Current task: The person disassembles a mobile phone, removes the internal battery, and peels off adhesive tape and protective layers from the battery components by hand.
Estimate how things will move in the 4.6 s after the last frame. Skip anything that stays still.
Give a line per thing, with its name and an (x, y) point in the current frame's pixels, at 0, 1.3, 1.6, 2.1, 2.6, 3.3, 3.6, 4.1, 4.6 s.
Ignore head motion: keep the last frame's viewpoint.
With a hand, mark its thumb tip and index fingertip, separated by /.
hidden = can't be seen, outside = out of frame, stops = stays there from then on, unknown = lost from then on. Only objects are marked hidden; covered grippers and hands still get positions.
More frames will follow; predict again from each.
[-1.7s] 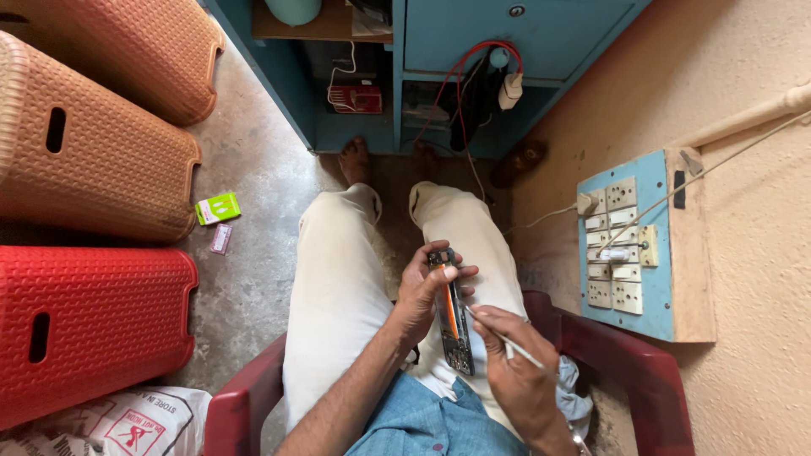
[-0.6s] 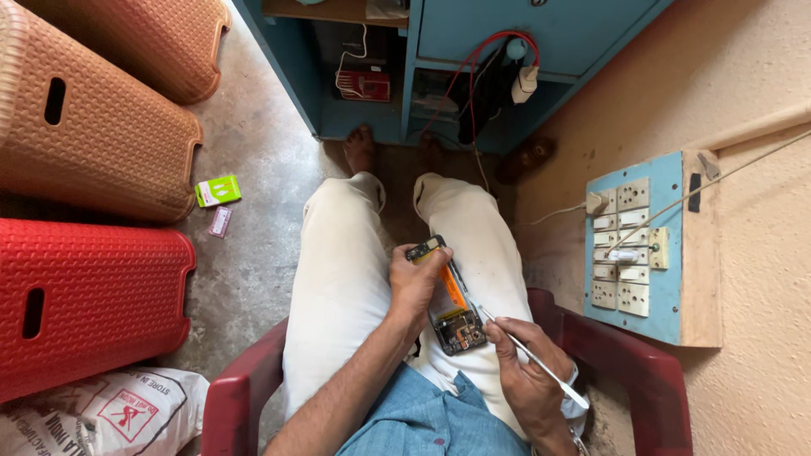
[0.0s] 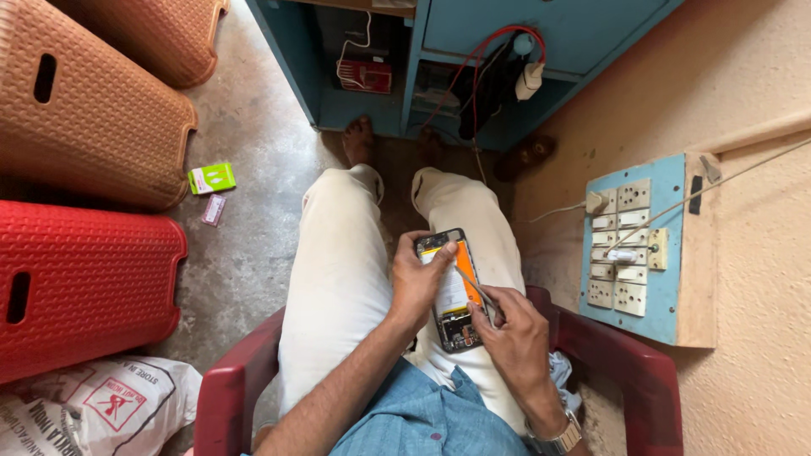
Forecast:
thin metal pry tool: (482, 294) (479, 298) (500, 300) (539, 305) (520, 321) (550, 308) (516, 314) (516, 324) (505, 337)
orange pull-tab tape: (468, 271) (471, 267) (461, 282) (463, 282) (460, 280) (468, 276) (454, 282) stops
left hand: (452, 245)/(429, 237) (454, 243)/(440, 232) (469, 253)/(431, 225) (465, 250)/(434, 226) (466, 254)/(429, 230) (485, 295)/(431, 223) (463, 324)/(421, 250) (451, 319)/(428, 246) (455, 322)/(425, 248)
right hand: (472, 307)/(482, 286) (480, 305)/(485, 289) (492, 301)/(483, 294) (513, 300)/(516, 291) (487, 309)/(495, 301) (505, 299)/(505, 297) (476, 308)/(480, 300) (475, 308)/(480, 298) (465, 307)/(473, 299)

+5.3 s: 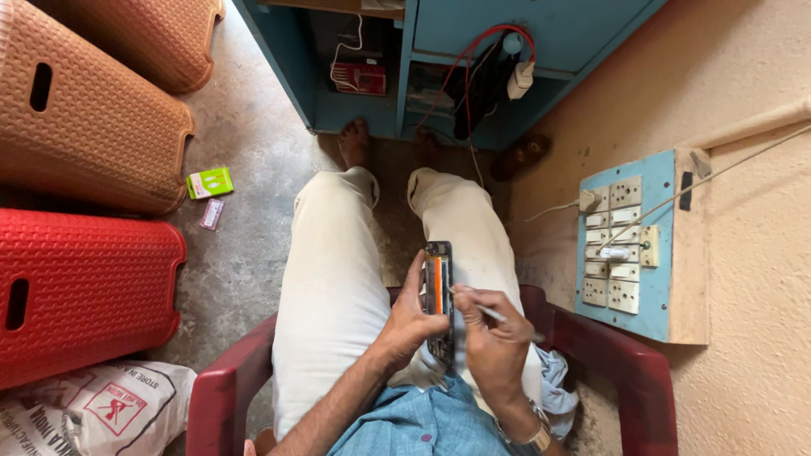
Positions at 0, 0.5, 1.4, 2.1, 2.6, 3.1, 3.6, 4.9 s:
opened black smartphone: (440, 303) (444, 306) (439, 309) (444, 302) (445, 311) (442, 304) (444, 304) (456, 313)
thin metal pry tool: (497, 315) (497, 323) (495, 303) (473, 271) (472, 278) (448, 285) (448, 277) (475, 271)
left hand: (444, 321)/(422, 251) (457, 321)/(432, 257) (432, 325)/(438, 265) (437, 314)/(427, 263) (429, 309)/(438, 270) (435, 311)/(434, 284) (439, 298)/(439, 286) (422, 293)/(430, 293)
right hand: (465, 296)/(463, 295) (463, 307)/(462, 306) (459, 296)/(458, 300) (451, 288)/(445, 285) (448, 288)/(449, 294) (445, 293)/(454, 297) (444, 291)/(453, 299) (464, 286)/(460, 292)

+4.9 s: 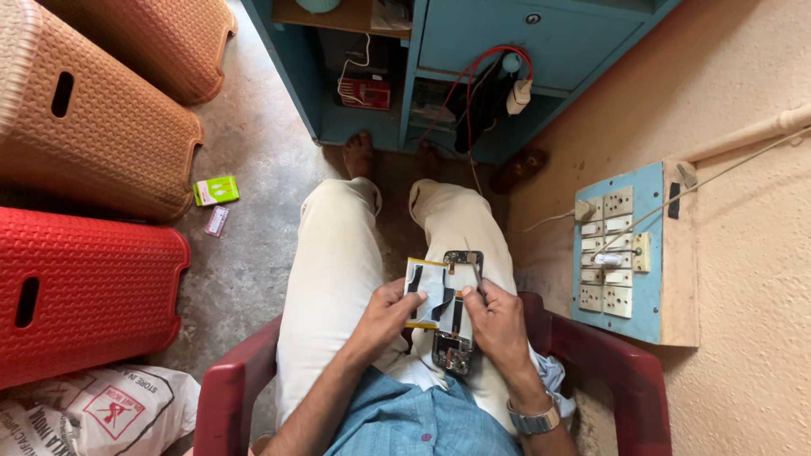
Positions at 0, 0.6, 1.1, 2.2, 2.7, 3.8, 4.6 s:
opened black smartphone: (457, 313) (455, 311) (451, 314) (439, 329) (432, 330) (432, 324) (420, 313)
silver phone battery with yellow edges: (424, 294) (416, 291) (414, 293) (455, 286) (442, 302) (584, 252) (467, 238)
thin metal pry tool: (476, 272) (479, 273) (474, 273) hidden hidden hidden (507, 209)
clear film with black adhesive strips: (427, 294) (418, 291) (416, 292) (455, 286) hidden (582, 253) (467, 237)
left hand: (424, 293)/(432, 294) (430, 294)/(434, 286) (431, 300)/(427, 290) (430, 300)/(434, 282) (422, 310)/(429, 278) (416, 316)/(431, 295) (458, 244)/(460, 226)
right hand: (465, 287)/(462, 292) (467, 286)/(459, 288) (465, 287)/(454, 289) (467, 294)/(495, 254) (465, 322)/(464, 297) (601, 231)/(586, 228) (472, 230)/(469, 213)

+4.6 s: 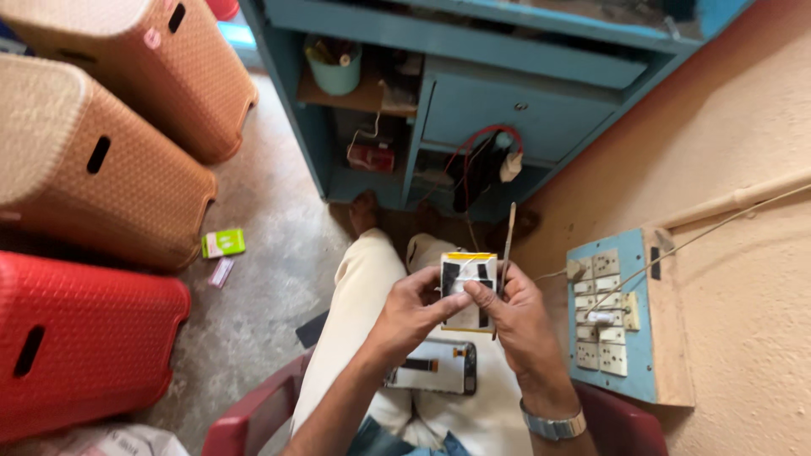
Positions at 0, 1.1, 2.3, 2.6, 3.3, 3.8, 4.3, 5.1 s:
silver phone battery with yellow edges: (469, 293) (390, 274) (442, 301) (440, 310) (440, 305) (424, 311) (411, 308) (387, 301)
thin metal pry tool: (506, 266) outside hidden hidden hidden hidden hidden hidden
orange pull-tab tape: hidden (376, 277) hidden hidden hidden hidden (414, 308) (380, 315)
clear film with black adhesive strips: (469, 291) hidden (440, 299) (440, 309) (439, 309) (426, 314) hidden hidden
left hand: (461, 298)/(463, 281) (374, 254)/(420, 236) (412, 290)/(412, 258) (422, 297)/(428, 273) (424, 302)/(420, 259) (413, 281)/(434, 281) (396, 274)/(424, 265) (363, 265)/(409, 263)
right hand: (474, 284)/(471, 269) (634, 33)/(635, 24) (463, 298)/(454, 275) (456, 309)/(462, 275) (455, 292)/(459, 290) (458, 297)/(455, 292) (421, 324)/(422, 301) (387, 343)/(411, 310)

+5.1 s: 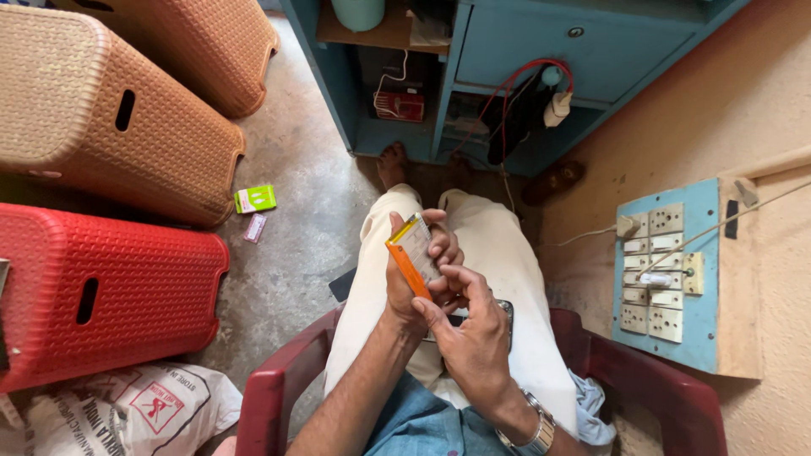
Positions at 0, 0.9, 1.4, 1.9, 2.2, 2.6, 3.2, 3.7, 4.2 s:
silver phone battery with yellow edges: (417, 257) (419, 256) (420, 256) (429, 257) (420, 254) (434, 251) (387, 237) (425, 246) (433, 244)
orange pull-tab tape: (409, 272) (417, 277) (417, 277) (425, 276) (423, 276) (460, 247) (545, 256) (601, 222) hidden
clear film with black adhesive strips: hidden hidden hidden hidden hidden (435, 255) (387, 237) (425, 246) (433, 244)
left hand: (390, 219)/(441, 217) (396, 220)/(441, 218) (398, 220)/(444, 220) (414, 223)/(456, 224) (405, 214)/(439, 219) (414, 214)/(434, 227) (410, 228)/(393, 204) (422, 243)/(422, 214) (429, 238)/(429, 208)
right hand: (417, 302)/(443, 267) (428, 298)/(444, 265) (425, 303)/(444, 258) (436, 286)/(444, 263) (433, 301)/(442, 282) (453, 269)/(457, 271) (511, 274)/(522, 276) (603, 226)/(598, 216) (556, 292)/(563, 293)

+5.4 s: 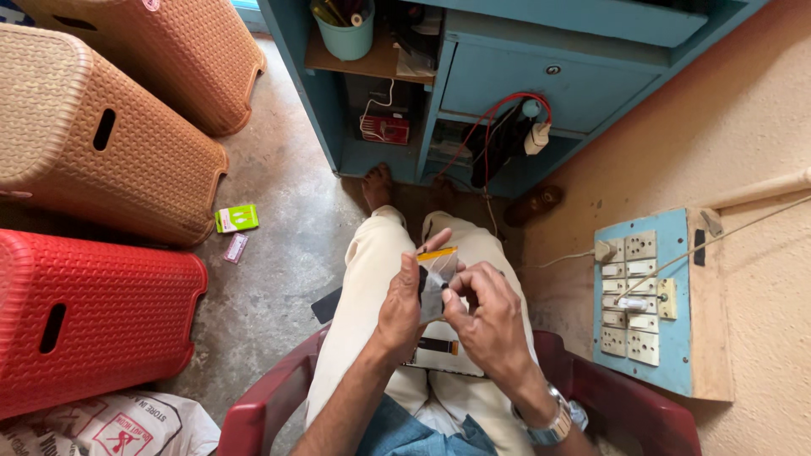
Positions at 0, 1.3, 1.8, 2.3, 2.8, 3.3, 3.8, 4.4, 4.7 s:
silver phone battery with yellow edges: (435, 284) (439, 321) (416, 302) (416, 300) (411, 300) (412, 282) (401, 284) (386, 277) (389, 284)
clear film with black adhesive strips: (435, 289) (457, 310) (470, 305) (465, 301) (450, 312) (422, 296) (400, 306) (349, 317) (349, 321)
left hand: (405, 255)/(447, 235) (416, 265)/(436, 255) (425, 277)/(387, 218) (410, 258)/(384, 214) (391, 243)/(390, 217) (380, 266)/(420, 223) (347, 300)/(393, 214) (318, 258)/(372, 209) (321, 257)/(384, 207)
right hand: (448, 289)/(456, 287) (466, 309)/(466, 278) (498, 311)/(497, 276) (469, 311)/(455, 301) (454, 321)/(442, 310) (417, 318)/(419, 312) (416, 320)/(429, 317) (301, 430)/(326, 370) (419, 310)/(440, 283)

